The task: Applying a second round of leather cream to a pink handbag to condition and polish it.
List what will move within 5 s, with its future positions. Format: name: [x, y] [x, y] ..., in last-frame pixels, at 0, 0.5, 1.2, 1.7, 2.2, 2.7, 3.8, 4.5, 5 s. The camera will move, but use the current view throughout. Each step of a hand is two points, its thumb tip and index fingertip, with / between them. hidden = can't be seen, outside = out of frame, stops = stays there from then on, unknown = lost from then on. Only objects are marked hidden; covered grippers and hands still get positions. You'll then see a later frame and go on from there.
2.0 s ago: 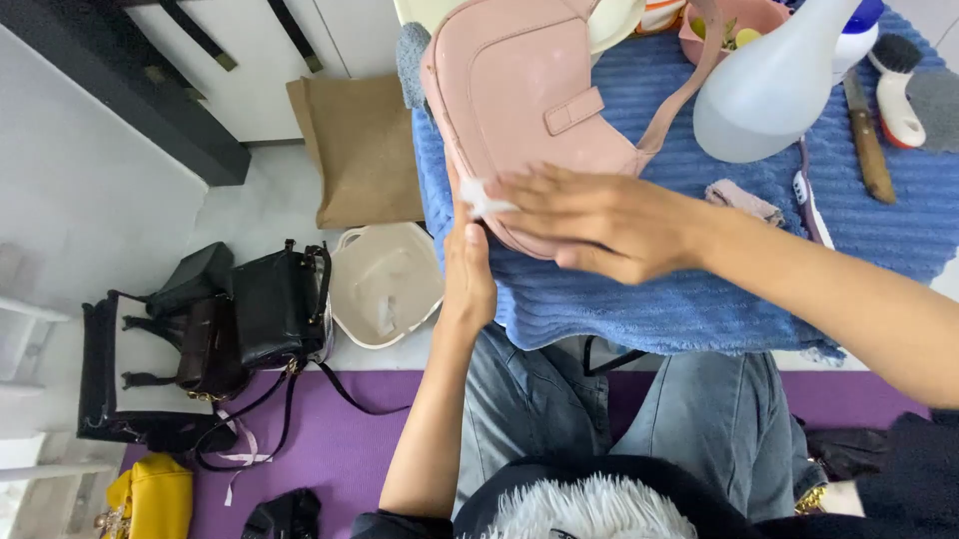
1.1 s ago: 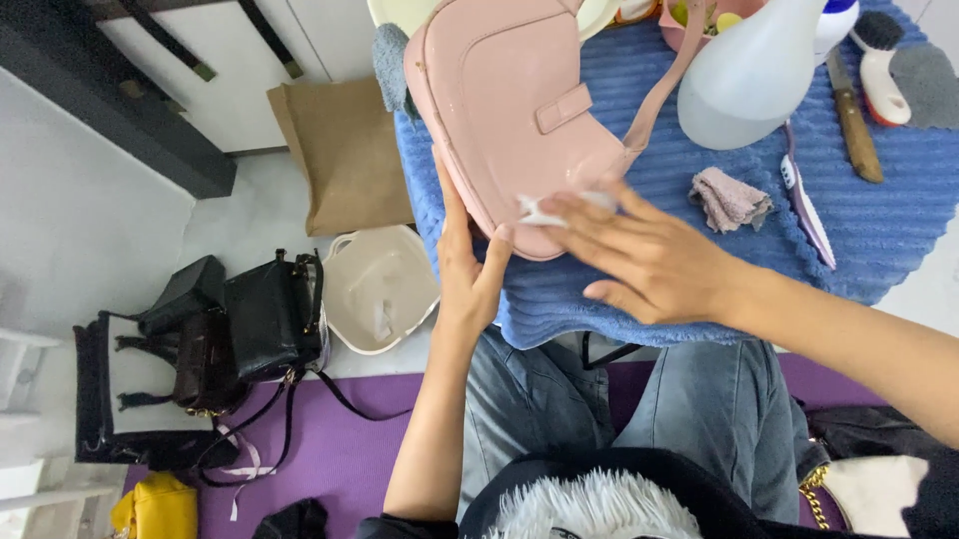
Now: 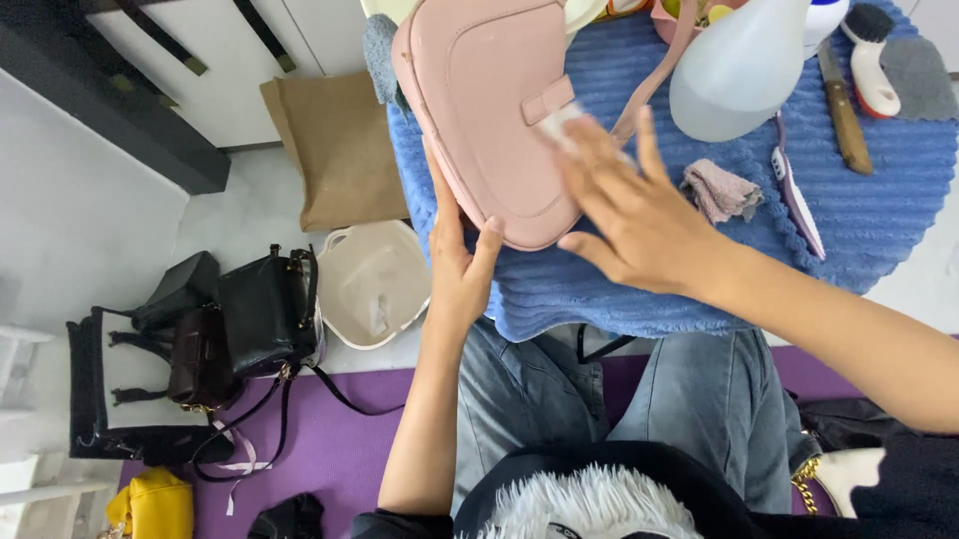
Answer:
white wipe: [560, 127] [559, 119] [744, 207] [863, 151] [849, 159] stops
pink and grey cloth: [724, 190] [724, 190] [724, 190] [724, 190] [727, 183] outside [505, 216] [588, 241] outside
left hand: [497, 212]/[430, 143] [494, 213]/[428, 145] [498, 219]/[443, 158] [500, 217]/[448, 152] [494, 220]/[436, 152] [494, 217]/[433, 151] [458, 217]/[435, 143] [500, 222]/[434, 143] [497, 221]/[432, 144]
right hand: [555, 245]/[542, 147] [592, 167]/[551, 128] [739, 202]/[715, 156] [882, 139]/[911, 80] [719, 181]/[705, 174] outside [509, 201]/[482, 199] [611, 232]/[571, 233] outside

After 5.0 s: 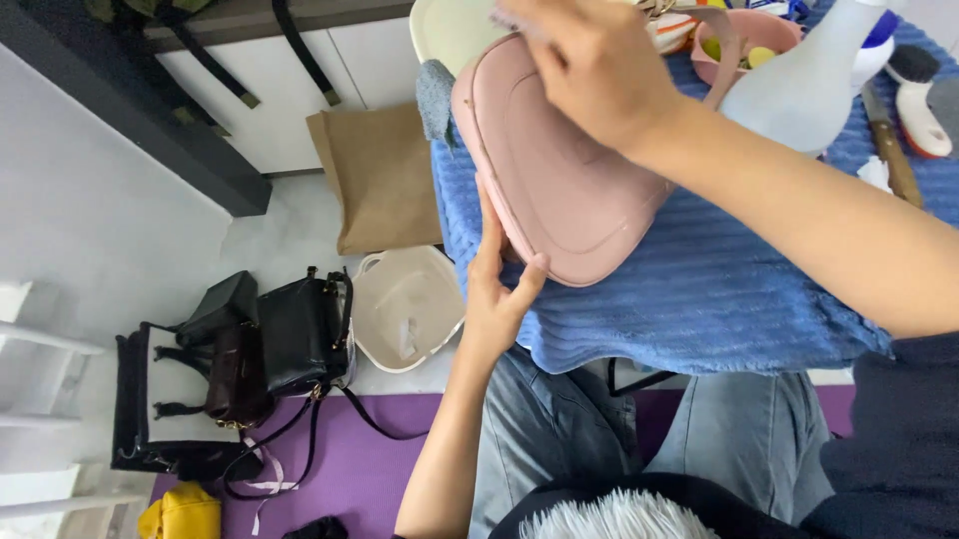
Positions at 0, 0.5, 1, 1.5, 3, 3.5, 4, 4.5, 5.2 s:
pink leather handbag: [557, 162] [542, 150] stops
pink and grey cloth: [512, 18] [526, 79] [547, 151] [585, 209] [588, 177] [680, 131] [613, 213] [591, 167] [628, 13]
right hand: [540, 19]/[494, 5] [515, 125]/[486, 97] [538, 198]/[510, 174] [592, 252]/[544, 241] [642, 193]/[579, 211] [730, 147]/[688, 119] [662, 228]/[604, 239] [619, 186]/[576, 199] [640, 18]/[655, 50]

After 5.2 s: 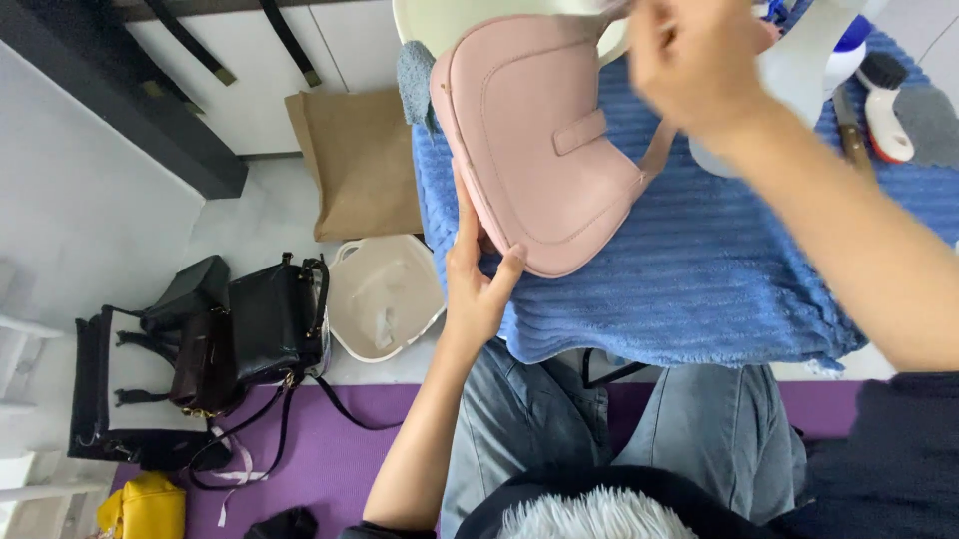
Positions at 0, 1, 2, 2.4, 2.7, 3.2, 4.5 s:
pink and grey cloth: [611, 9] [596, 123] [539, 213] [617, 141] [481, 71] [446, 163] [663, 150]
left hand: [518, 244]/[457, 167] [516, 245]/[458, 169] [512, 241]/[464, 169] [515, 240]/[459, 164] [516, 237]/[461, 164] [511, 243]/[495, 250] [501, 224]/[441, 165]
right hand: [624, 16]/[637, 48] [654, 74]/[652, 100] [552, 266]/[518, 219] [658, 100]/[647, 131] [478, 111]/[466, 10] [462, 180]/[410, 126] [679, 148]/[657, 102]

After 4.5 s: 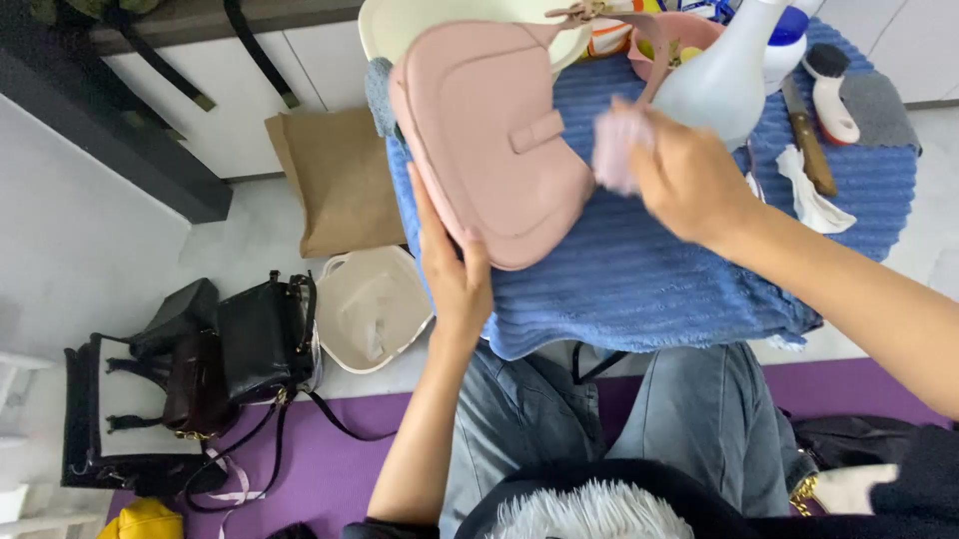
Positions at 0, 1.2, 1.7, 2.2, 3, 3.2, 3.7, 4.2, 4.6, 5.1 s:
pink and grey cloth: [619, 148] [507, 196] [523, 159] [573, 178] [517, 247] outside [418, 104] [508, 122] [519, 100] [528, 223]
right hand: [633, 145]/[610, 104] [529, 246]/[482, 204] [539, 209]/[514, 167] [573, 223]/[559, 163] [549, 252]/[496, 208] [551, 18]/[549, 11] [465, 139]/[416, 131] [532, 176]/[492, 130] [546, 70]/[515, 64] [518, 169]/[498, 196]

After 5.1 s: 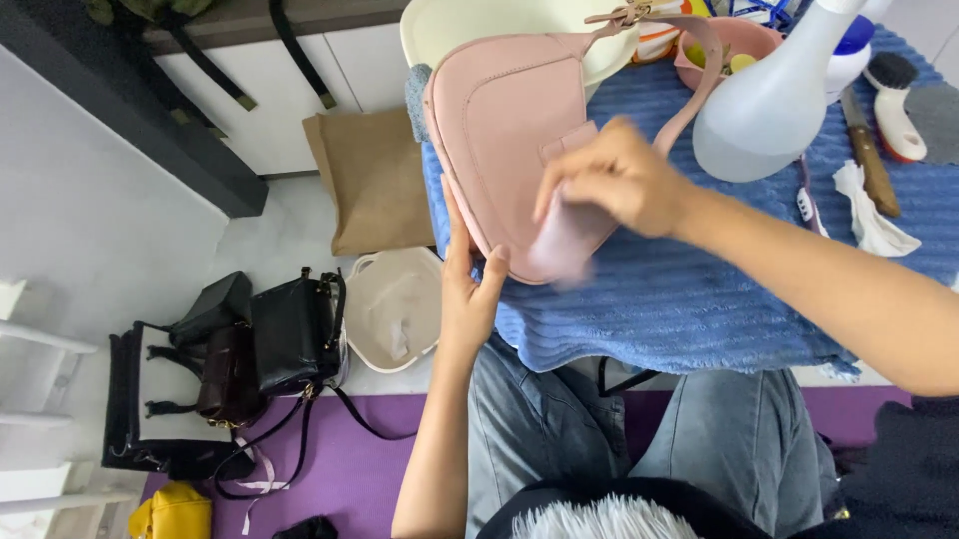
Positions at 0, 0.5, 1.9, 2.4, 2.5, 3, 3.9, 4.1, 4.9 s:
pink and grey cloth: [566, 237] [525, 109] [617, 219] [536, 30] [489, 50] [500, 222] [523, 69] [523, 72] [549, 139]
left hand: [501, 244]/[445, 183] [498, 243]/[445, 183] [504, 244]/[446, 183] [503, 245]/[452, 186] [501, 246]/[454, 187] [468, 247]/[450, 187] [509, 242]/[448, 188] [502, 244]/[444, 192] [503, 250]/[446, 194]
right hand: [558, 181]/[536, 208] [539, 174]/[502, 135] [657, 179]/[612, 170] [515, 83]/[484, 21] [484, 113]/[442, 55] [539, 264]/[484, 266] [550, 127]/[531, 94] [547, 133]/[504, 104] [574, 167]/[527, 159]

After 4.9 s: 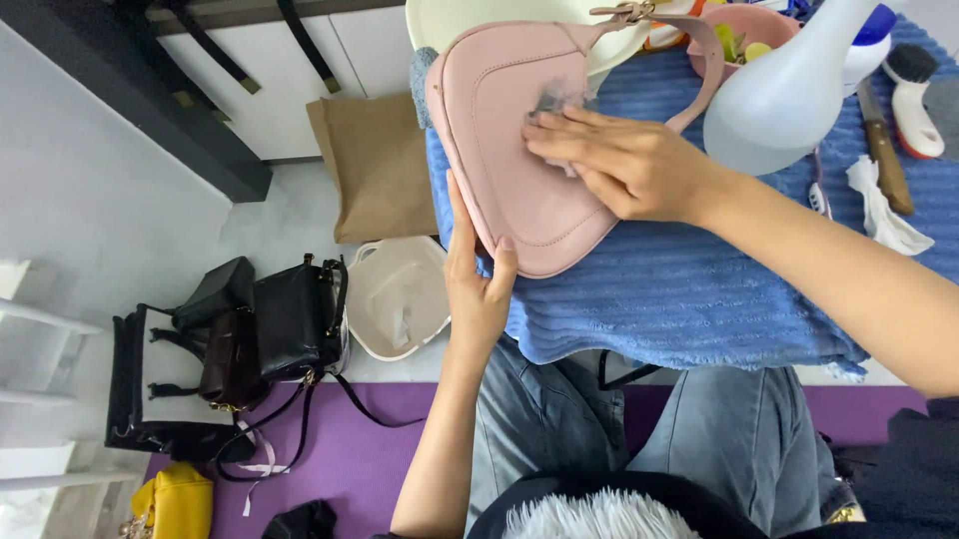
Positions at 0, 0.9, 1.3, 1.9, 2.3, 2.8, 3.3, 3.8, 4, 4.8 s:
pink and grey cloth: [557, 123] [559, 139] [551, 237] [472, 204] [500, 230] [589, 192] [518, 123] [609, 21] [632, 27] [521, 11]
left hand: [507, 236]/[450, 178] [504, 235]/[452, 177] [509, 238]/[451, 176] [506, 243]/[467, 191] [517, 237]/[490, 190] [514, 241]/[451, 173] stops
right hand: [582, 153]/[533, 142] [562, 184]/[522, 161] [578, 260]/[539, 217] [509, 236]/[480, 174] [539, 279]/[499, 244] [610, 218]/[581, 203] [591, 160]/[539, 140] [631, 56]/[620, 62] [650, 2]/[635, 3] outside/[564, 28]

